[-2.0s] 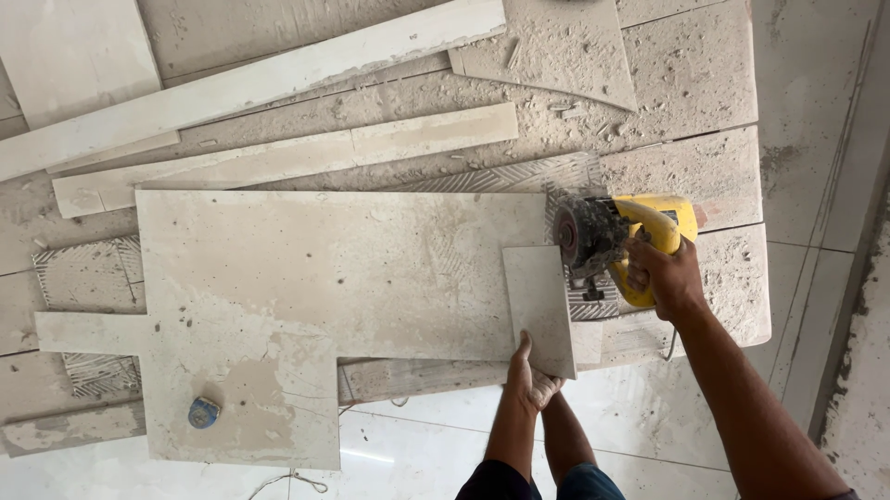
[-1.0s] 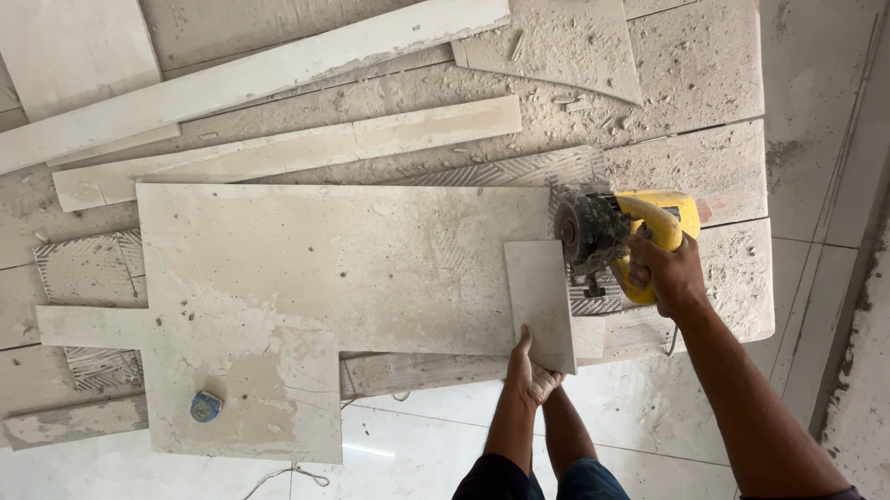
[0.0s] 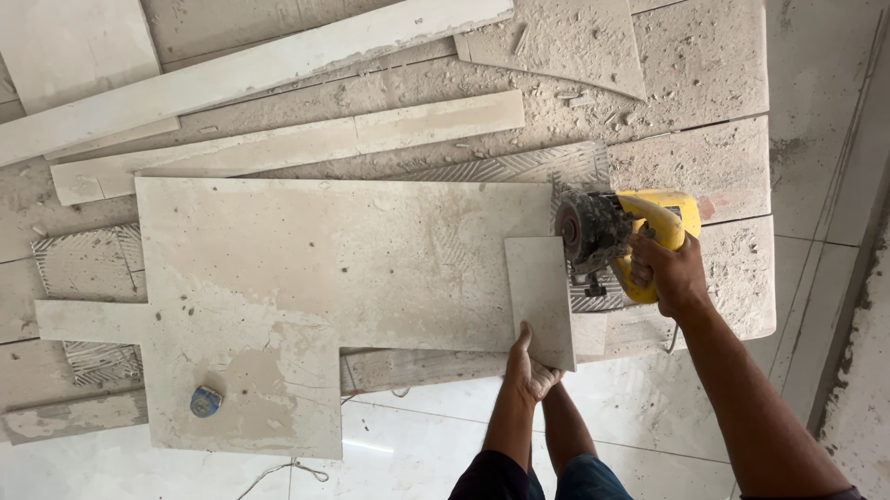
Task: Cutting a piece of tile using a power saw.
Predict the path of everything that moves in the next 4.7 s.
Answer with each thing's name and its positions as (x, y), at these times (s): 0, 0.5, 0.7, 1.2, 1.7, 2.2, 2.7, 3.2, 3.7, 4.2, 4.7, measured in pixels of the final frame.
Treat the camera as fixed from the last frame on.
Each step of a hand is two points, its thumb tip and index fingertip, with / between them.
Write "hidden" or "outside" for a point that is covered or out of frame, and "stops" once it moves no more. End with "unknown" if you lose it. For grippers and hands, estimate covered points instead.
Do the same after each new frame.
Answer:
yellow power saw: (626, 236) (626, 238) (626, 238) (627, 239) (626, 238) (626, 239) (626, 241) (625, 241) (624, 242) (627, 249) (644, 251)
right hand: (630, 239)/(640, 243) (631, 241)/(637, 242) (630, 241)/(638, 243) (631, 244)/(639, 246) (631, 243)/(639, 245) (630, 243)/(638, 245) (631, 245)/(639, 247) (631, 245)/(639, 249) (630, 247)/(637, 251) (633, 257)/(639, 257) (657, 258)/(664, 264)

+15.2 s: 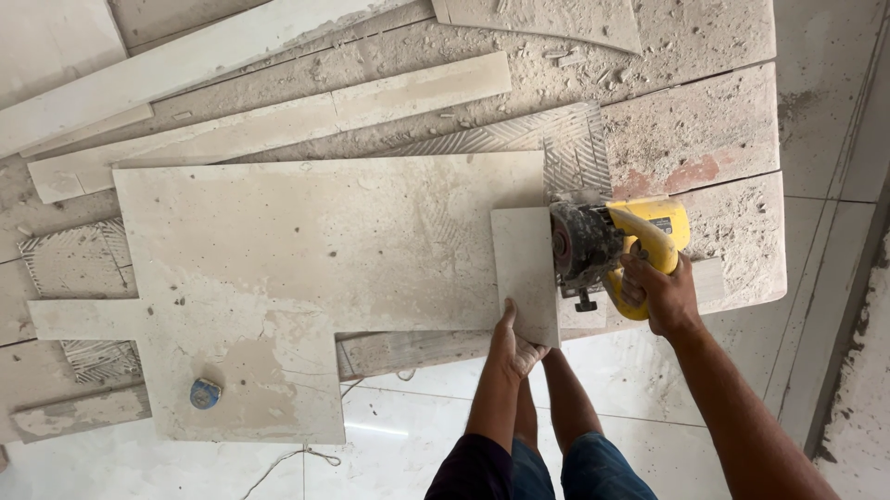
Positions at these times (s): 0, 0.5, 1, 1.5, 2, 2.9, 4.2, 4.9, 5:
yellow power saw: (619, 249) (618, 250) (618, 253) (618, 254) (618, 257) (618, 261) (617, 267) (616, 274) (616, 275)
right hand: (624, 259)/(631, 262) (622, 261)/(630, 264) (622, 264)/(630, 265) (621, 265)/(628, 268) (621, 268)/(628, 271) (622, 273)/(628, 276) (621, 280)/(628, 282) (618, 286)/(624, 288) (618, 286)/(624, 288)

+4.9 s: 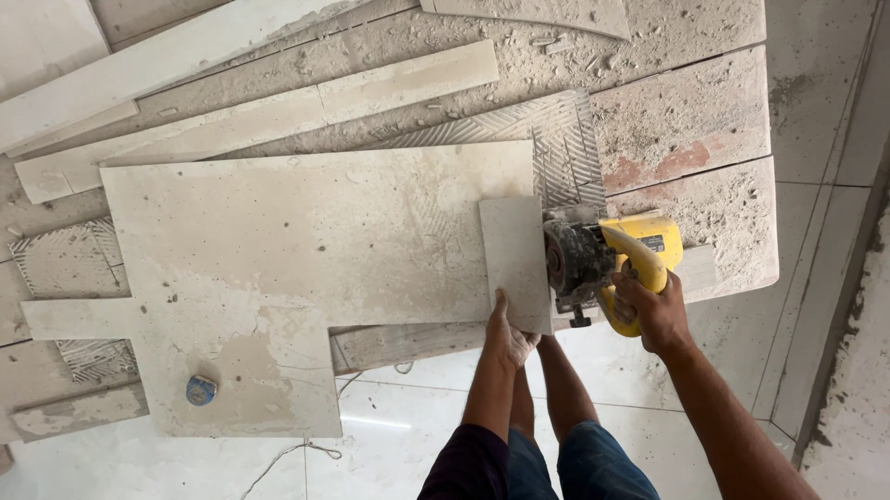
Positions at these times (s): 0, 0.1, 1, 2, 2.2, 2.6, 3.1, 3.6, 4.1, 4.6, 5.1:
yellow power saw: (612, 267) (612, 267) (611, 272) (612, 276) (612, 278) (612, 279) (612, 281) (611, 282) (635, 281) (671, 295) (675, 290)
small rectangular tile piece: (515, 264) (514, 264) (513, 261) (514, 262) (514, 262) (513, 261) (512, 259) (511, 259) (511, 261) (497, 266) (489, 269)
right hand: (614, 278)/(620, 280) (614, 279)/(620, 281) (614, 285)/(618, 285) (614, 290)/(619, 290) (615, 293)/(618, 292) (614, 295)/(619, 296) (613, 296)/(618, 295) (612, 295)/(617, 294) (638, 289)/(643, 290) (674, 294)/(680, 299) (677, 289)/(681, 292)

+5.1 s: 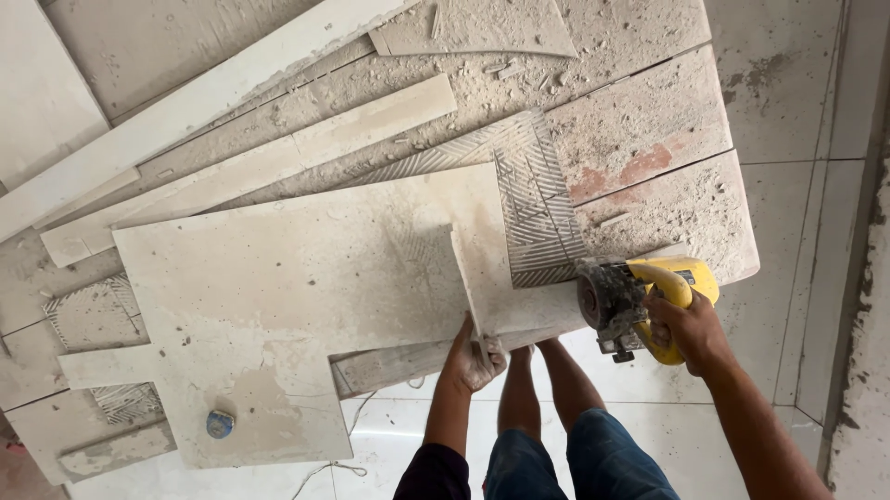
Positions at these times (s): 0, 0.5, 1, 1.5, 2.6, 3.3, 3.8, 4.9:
yellow power saw: (645, 303) (651, 293) (651, 263) (660, 252) (653, 250) (649, 255) (646, 256) (642, 262)
small rectangular tile piece: (469, 294) (470, 298) (472, 299) (463, 298) (473, 281) (496, 267) (494, 278) (510, 263)
left hand: (465, 311)/(487, 330) (466, 314)/(487, 336) (466, 315)/(488, 334) (470, 319)/(483, 334) (473, 325)/(482, 327) (489, 311)/(505, 312) (492, 313)/(505, 309) (488, 281)/(494, 275)
right hand: (646, 302)/(652, 305) (656, 286)/(659, 285) (675, 240)/(681, 244) (688, 227)/(696, 229) (677, 227)/(682, 230) (673, 233)/(673, 234) (669, 234)/(677, 238) (663, 242)/(672, 247)

